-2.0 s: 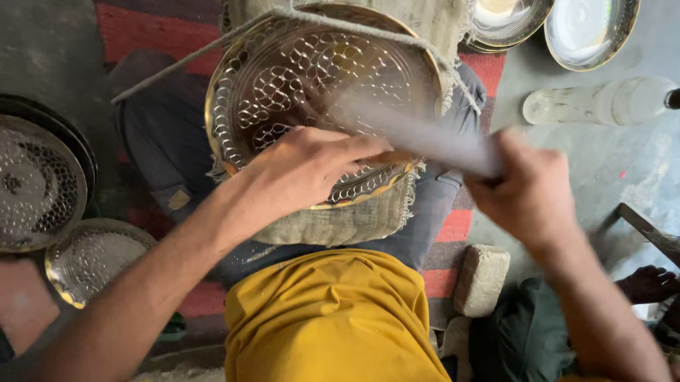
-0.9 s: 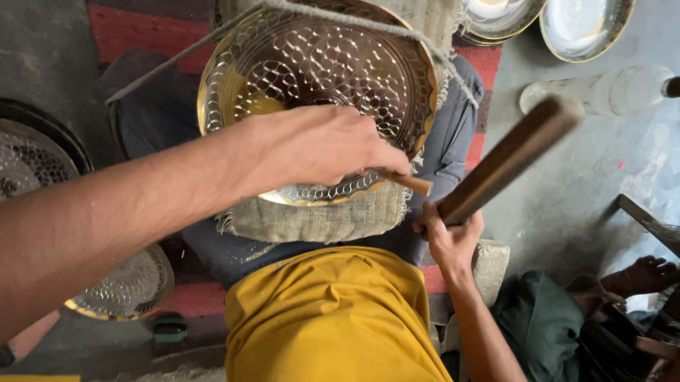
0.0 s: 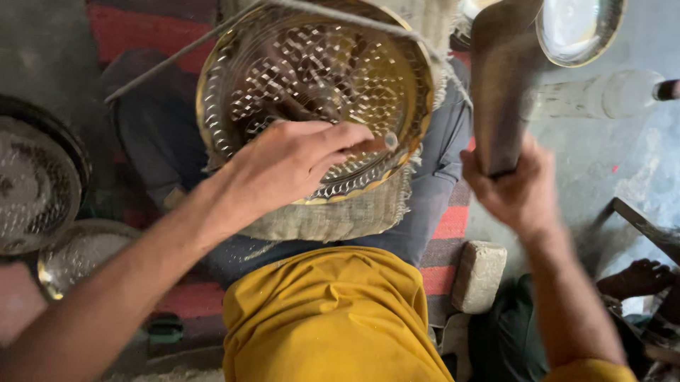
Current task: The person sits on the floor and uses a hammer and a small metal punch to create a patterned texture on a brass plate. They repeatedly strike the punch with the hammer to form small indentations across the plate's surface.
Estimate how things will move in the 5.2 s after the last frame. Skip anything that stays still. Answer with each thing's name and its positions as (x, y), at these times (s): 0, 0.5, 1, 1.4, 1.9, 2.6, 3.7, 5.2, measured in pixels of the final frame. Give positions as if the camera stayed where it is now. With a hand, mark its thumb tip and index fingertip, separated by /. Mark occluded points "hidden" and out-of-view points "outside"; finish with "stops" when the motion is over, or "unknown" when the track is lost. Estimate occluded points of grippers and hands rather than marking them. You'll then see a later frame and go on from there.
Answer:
dark wooden mallet stick: (503, 90) (530, 25) (428, 138) (480, 152) (442, 136) (391, 110) (347, 97) (470, 17)
small punch with wooden handle: (367, 145) (334, 126) (367, 142) (394, 154) (381, 141) (342, 139) (314, 137) (364, 112)
left hand: (341, 157)/(365, 136) (337, 143)/(338, 108) (348, 145)/(386, 126) (338, 137)/(398, 138) (341, 134)/(386, 124) (340, 149)/(349, 116) (333, 135)/(321, 116) (354, 134)/(362, 98)
right hand: (468, 157)/(484, 150) (495, 77)/(535, 66) (454, 164)/(476, 165) (453, 180)/(473, 190) (452, 174)/(469, 168) (479, 112)/(499, 111) (464, 73)/(483, 52) (486, 91)/(510, 66)

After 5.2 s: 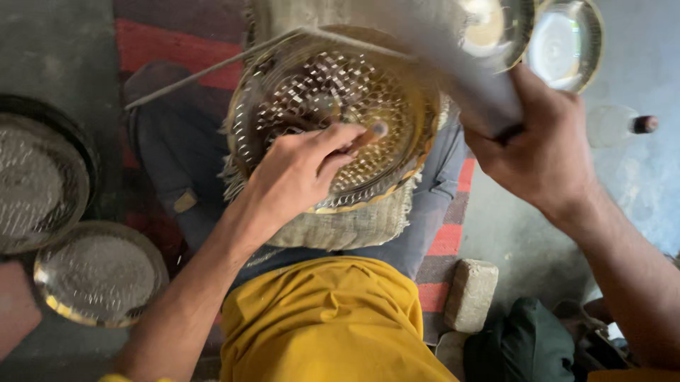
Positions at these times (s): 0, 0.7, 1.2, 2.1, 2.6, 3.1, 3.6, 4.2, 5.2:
dark wooden mallet stick: (457, 64) (506, 121) (523, 174) (407, 122) (294, 42) (271, 53) (281, 66) (499, 45) (412, 137)
small punch with wooden handle: (363, 139) (399, 143) (401, 167) (343, 138) (305, 125) (274, 123) (281, 117) (351, 117) (351, 132)
left hand: (353, 157)/(362, 126) (367, 148)/(407, 135) (354, 149)/(401, 158) (346, 146)/(364, 118) (324, 144)/(310, 121) (303, 129)/(273, 114) (297, 124)/(282, 105) (316, 121)/(355, 102) (306, 124)/(348, 116)
right hand: (470, 125)/(490, 107) (444, 175)/(459, 180) (453, 188)/(458, 195) (477, 141)/(496, 131) (441, 73)/(456, 51) (412, 14)/outside (404, 22)/outside (411, 137)/(423, 143) (440, 169)/(454, 162)

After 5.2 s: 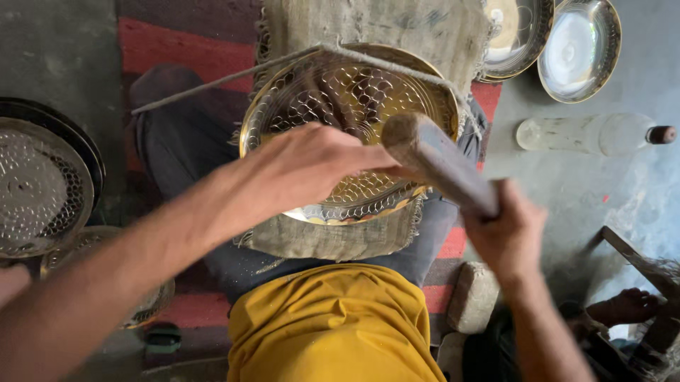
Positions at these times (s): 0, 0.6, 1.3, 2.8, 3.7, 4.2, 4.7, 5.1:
dark wooden mallet stick: (443, 166) (305, 69) (350, 103) (604, 216) (560, 104) (399, 127) (362, 104) (486, 93)
small punch with wooden handle: (393, 171) (322, 157) (304, 154) (412, 148) (403, 149) (361, 145) (387, 149) (407, 151)
left hand: (349, 160)/(392, 156) (335, 165)/(325, 148) (338, 157)/(314, 148) (372, 147)/(422, 138) (363, 146)/(399, 134) (358, 150)/(373, 123) (355, 148)/(356, 123) (361, 147)/(409, 134)
right hand: (469, 198)/(484, 193) (467, 122)/(470, 83) (464, 69)/(460, 39) (440, 252)/(465, 244) (479, 173)/(506, 175) (485, 141)/(508, 125) (469, 133)/(478, 110) (470, 167)/(483, 154)

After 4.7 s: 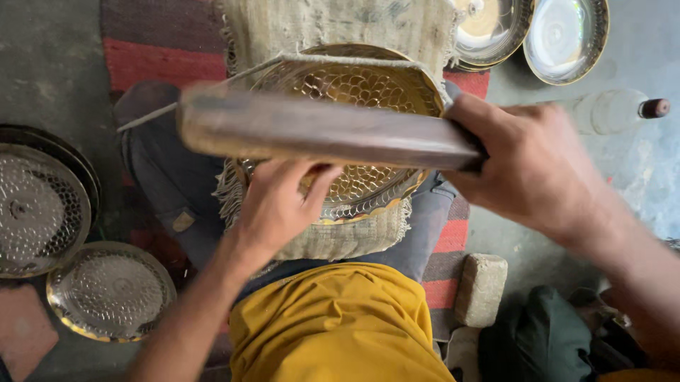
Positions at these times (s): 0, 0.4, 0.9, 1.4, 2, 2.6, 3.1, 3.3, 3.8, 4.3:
dark wooden mallet stick: (340, 132) (464, 107) (545, 176) (551, 192) (465, 203) (427, 181) (547, 93) (438, 141) (353, 156) (366, 113)
small punch with wooden handle: (370, 171) (390, 171) (396, 184) (398, 190) (398, 197) (381, 186) (366, 170) (365, 177) (320, 184) (349, 166)
left hand: (339, 172)/(336, 150) (345, 169)/(390, 154) (343, 169)/(394, 170) (349, 173)/(402, 175) (359, 182)/(393, 186) (345, 182)/(387, 171) (343, 188)/(363, 156) (336, 185)/(357, 163) (330, 189)/(322, 173) (343, 186)/(348, 157)
right hand: (446, 153)/(452, 131) (455, 181)/(467, 167) (443, 205)/(451, 209) (453, 209)/(456, 218) (432, 216)/(439, 228) (435, 206)/(448, 210) (463, 167)/(476, 176) (453, 180)/(469, 172) (454, 151)/(471, 138) (445, 180)/(461, 152)

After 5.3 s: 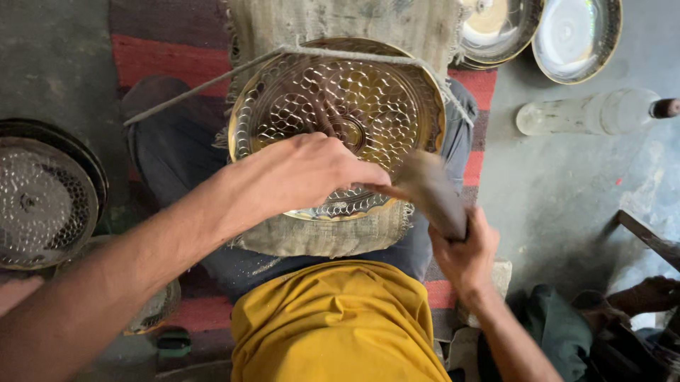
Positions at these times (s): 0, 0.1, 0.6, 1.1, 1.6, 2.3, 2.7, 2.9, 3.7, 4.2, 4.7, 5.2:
dark wooden mallet stick: (433, 196) (497, 213) (494, 101) (377, 145) (468, 104) (563, 69) (532, 52) (554, 62) (564, 186) (463, 218) (480, 221) (505, 120)
small punch with wooden handle: (386, 190) (390, 198) (333, 159) (333, 169) (207, 116) (243, 131) (218, 171) (277, 137) (401, 173) (398, 198) (391, 192) (364, 156)
patterned brass plate: (337, 128) (337, 128) (337, 128) (337, 128) (337, 128) (357, 135) (338, 130) stops
left hand: (333, 171)/(391, 174) (334, 176)/(391, 179) (331, 175)/(332, 151) (331, 180)/(337, 151) (253, 136)/(219, 108) (272, 167)/(238, 127) (258, 181)/(220, 150) (295, 164)/(284, 134) (347, 153)/(399, 155) (348, 176)/(393, 186) (347, 160)/(386, 176) (339, 169)/(360, 147)
right hand: (434, 216)/(457, 226) (429, 223)/(450, 233) (454, 183)/(461, 175) (464, 149)/(485, 137) (421, 184)/(437, 175) (457, 141)/(467, 139) (448, 108)/(476, 105) (455, 136)/(471, 140) (456, 210)/(465, 216) (411, 227)/(425, 230) (421, 226)/(431, 235) (474, 170)/(501, 161)

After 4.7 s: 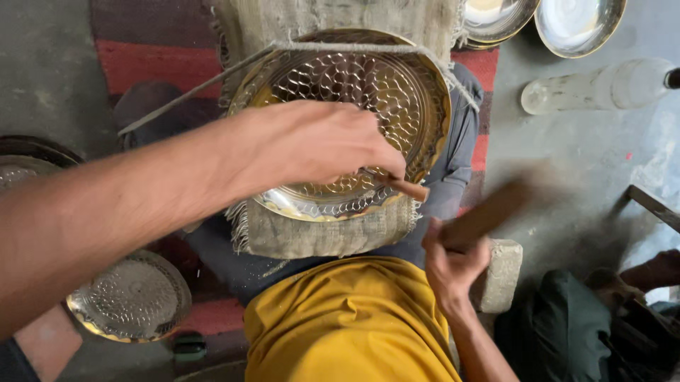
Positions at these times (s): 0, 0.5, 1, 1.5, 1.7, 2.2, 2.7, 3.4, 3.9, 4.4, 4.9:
dark wooden mallet stick: (497, 209) (525, 97) (347, 130) (523, 69) (496, 87) (506, 200) (430, 200) (448, 148) (367, 54) (373, 61) (498, 64)
small punch with wooden handle: (401, 186) (369, 149) (308, 164) (376, 142) (392, 152) (400, 180) (396, 195) (367, 154) (300, 135) (314, 124) (378, 131)
left hand: (350, 154)/(394, 169) (343, 165)/(363, 139) (323, 165)/(308, 151) (349, 160)/(376, 125) (343, 153)/(392, 137) (343, 157)/(398, 165) (351, 166)/(390, 181) (327, 151)/(367, 133) (306, 156)/(297, 128) (322, 142)/(325, 100) (338, 148)/(375, 108)
right hand: (433, 218)/(444, 227) (491, 156)/(522, 144) (452, 112)/(464, 90) (441, 178)/(453, 162) (467, 172)/(488, 164) (437, 219)/(446, 225) (421, 227)/(433, 234) (466, 173)/(493, 171) (470, 101)/(485, 70) (462, 127)/(471, 83) (471, 148)/(490, 138)

